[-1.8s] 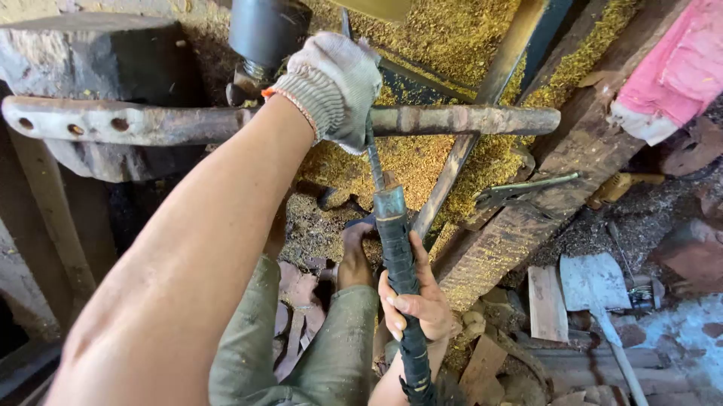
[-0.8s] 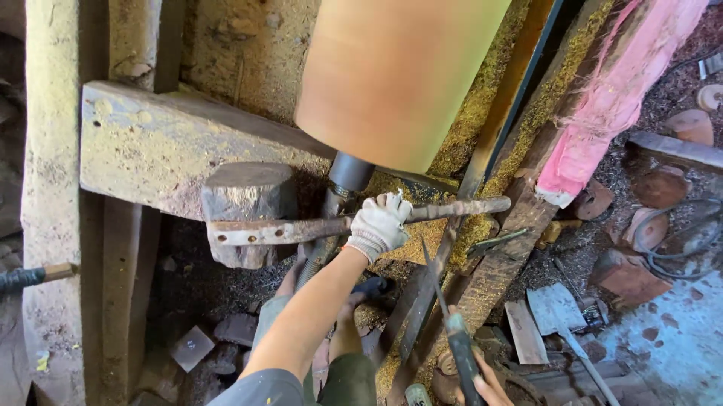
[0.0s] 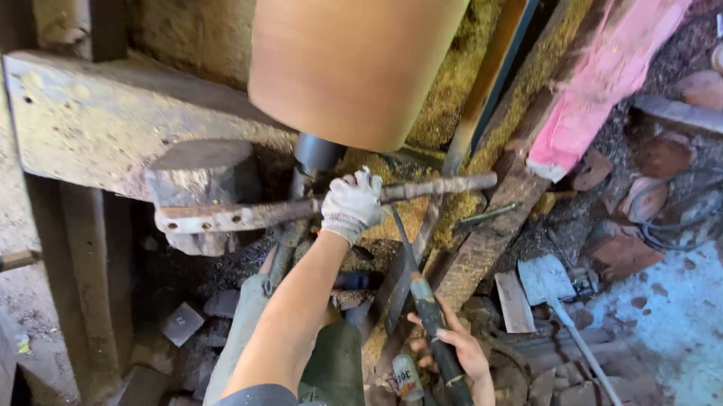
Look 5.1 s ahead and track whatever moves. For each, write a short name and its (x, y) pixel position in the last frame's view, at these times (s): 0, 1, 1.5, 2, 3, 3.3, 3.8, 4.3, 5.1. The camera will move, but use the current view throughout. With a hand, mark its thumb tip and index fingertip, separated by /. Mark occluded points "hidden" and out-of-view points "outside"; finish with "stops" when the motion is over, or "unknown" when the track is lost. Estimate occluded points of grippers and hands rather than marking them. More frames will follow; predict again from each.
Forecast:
long turning chisel with black-wrapped handle: (427, 308) (398, 293) (389, 288) (388, 266) (387, 261) (382, 258) (378, 261) (371, 258) (369, 258)
notched tool-rest bar with three holes: (325, 205) (311, 190) (327, 196) (329, 199) (331, 195) stops
left hand: (387, 212)/(370, 187) (265, 199)/(263, 192) (285, 214)/(289, 201) (370, 184)/(377, 174) (376, 163)/(362, 155) (372, 167)/(366, 153) (377, 164)/(363, 154) (375, 162)/(358, 153) (378, 163)/(367, 156)
right hand: (440, 325)/(436, 293) (402, 326)/(405, 279) (394, 316)/(394, 283) (383, 306)/(399, 251) (385, 301)/(393, 248) (382, 299)/(390, 247) (373, 301)/(383, 252) (364, 299)/(376, 250) (359, 300)/(375, 251)

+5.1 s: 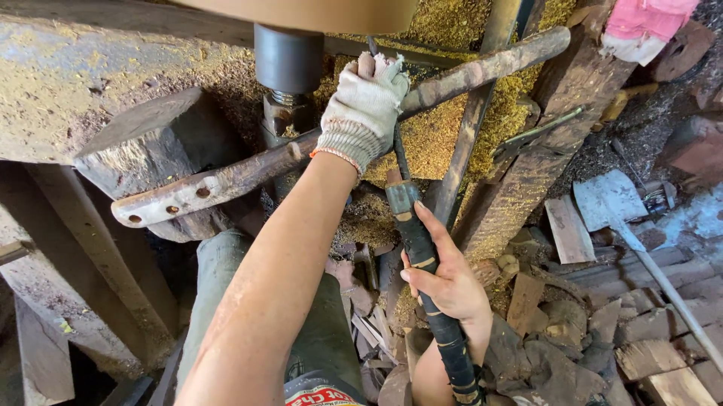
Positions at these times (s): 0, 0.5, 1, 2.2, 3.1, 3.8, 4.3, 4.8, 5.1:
long turning chisel with black-wrapped handle: (410, 221) (418, 221) (432, 221) (434, 222) (419, 213) (412, 208) (402, 203) (390, 193) (408, 186)
notched tool-rest bar with three holes: (341, 131) (341, 133) (341, 140) (337, 145) (334, 130) (339, 123) (334, 118) (329, 114) (364, 92)
left hand: (406, 77)/(388, 68) (404, 78)/(389, 62) (408, 80)/(377, 62) (399, 66)/(350, 67) (400, 54)/(360, 52) (409, 49)/(360, 45) (402, 40)/(367, 41) (398, 41)/(400, 52) (416, 46)/(410, 39)
right hand: (403, 279)/(417, 209) (416, 278)/(425, 208) (434, 277)/(437, 209) (439, 276)/(441, 209) (419, 271)/(427, 205) (406, 267)/(418, 199) (389, 258)/(408, 192) (372, 241)/(400, 175) (389, 232)/(424, 160)

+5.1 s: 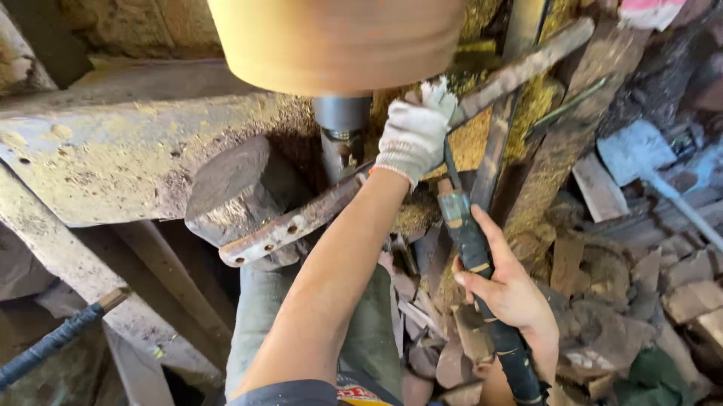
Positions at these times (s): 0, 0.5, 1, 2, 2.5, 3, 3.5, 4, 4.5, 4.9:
long turning chisel with black-wrapped handle: (463, 229) (480, 211) (494, 205) (485, 201) stops
notched tool-rest bar with three holes: (404, 147) (392, 155) (395, 150) (393, 141) (393, 142) (395, 141) stops
left hand: (445, 102)/(437, 94) (440, 103)/(428, 101) (436, 91)/(413, 108) (428, 84)/(396, 88) (433, 89)/(406, 82) (424, 85)/(399, 88) (431, 83)/(404, 88) (433, 92)/(415, 89) (427, 74)/(407, 86) (431, 74)/(410, 84)
right hand: (458, 277)/(475, 208) (490, 262)/(491, 191) (514, 253)/(495, 182) (503, 246)/(486, 183) (501, 246)/(483, 184) (498, 247)/(481, 187) stops

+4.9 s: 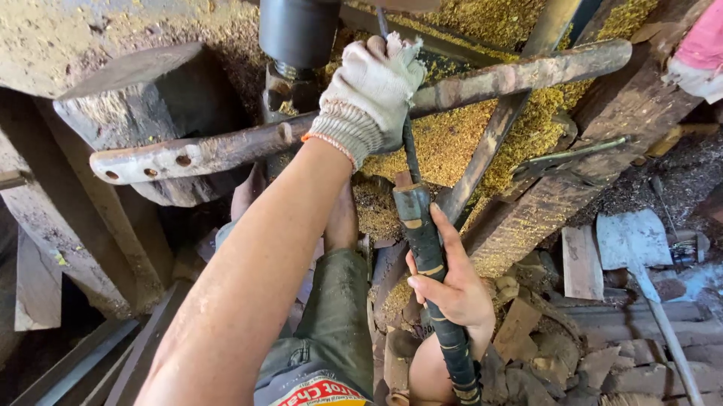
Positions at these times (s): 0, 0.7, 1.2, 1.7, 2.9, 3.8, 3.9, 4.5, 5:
long turning chisel with black-wrapped handle: (419, 227) (423, 228) (422, 226) (418, 221) (400, 218) (502, 353) (494, 348) (473, 343) (446, 344)
notched tool-rest bar with three holes: (358, 116) (363, 121) (362, 118) (366, 112) (378, 111) (329, 114) (329, 114) (329, 114) (314, 125)
left hand: (416, 51)/(393, 56) (419, 69)/(390, 57) (424, 59)/(403, 53) (419, 36)/(400, 49) (439, 53)/(430, 49) (434, 69)/(424, 44) (431, 76)/(425, 30) (443, 67)/outside (228, 191)/(224, 136)
right hand: (414, 285)/(433, 211) (420, 286)/(435, 213) (418, 284)/(434, 211) (411, 281)/(432, 212) (376, 276)/(414, 211) (467, 401)/(533, 357) (459, 400)/(523, 358) (438, 393)/(505, 342) outside/(480, 339)

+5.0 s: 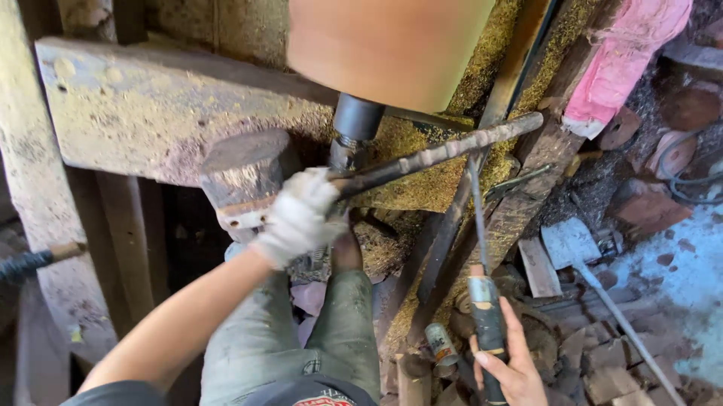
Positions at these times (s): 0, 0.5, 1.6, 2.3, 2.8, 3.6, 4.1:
long turning chisel with black-wrapped handle: (485, 308) (477, 333) (458, 305) (485, 265) (477, 258) (476, 252) (476, 250)
notched tool-rest bar with three holes: (378, 176) (363, 190) (386, 191) (395, 182) (394, 181) (397, 177) (400, 173)
left hand: (337, 221)/(343, 184) (336, 244)/(327, 211) (367, 225)/(386, 210) (447, 160)/(434, 152) (435, 160)/(433, 151) (441, 153)/(435, 142) (435, 159)/(440, 140)
right hand: (480, 354)/(503, 300) (476, 374)/(488, 314) (467, 341)/(474, 304) (496, 312)/(492, 253) (480, 307)/(487, 248) (476, 300)/(475, 254) (478, 298)/(474, 255)

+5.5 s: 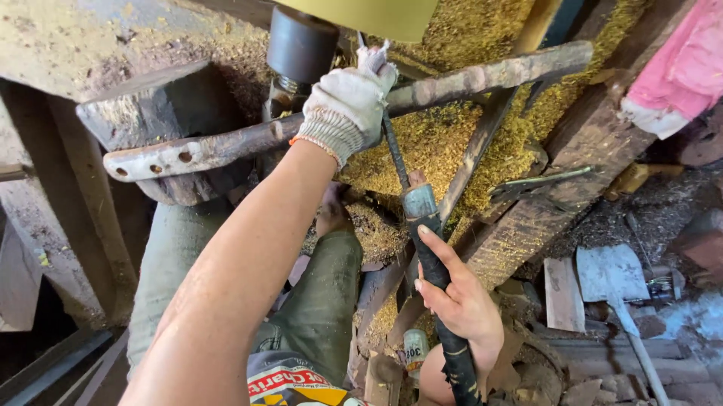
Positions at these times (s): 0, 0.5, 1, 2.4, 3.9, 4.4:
notched tool-rest bar with three holes: (347, 112) (338, 113) (341, 119) (342, 124) (342, 126) (338, 130)
left hand: (373, 89)/(383, 70) (367, 90)/(366, 76) (394, 86)/(377, 70) (393, 78)/(368, 69) (381, 98)/(381, 65) (381, 83)/(362, 69)
right hand: (417, 290)/(422, 233) (420, 285)/(423, 227) (410, 284)/(440, 206) (409, 283)/(437, 211) (421, 285)/(443, 211) (425, 285)/(444, 212)

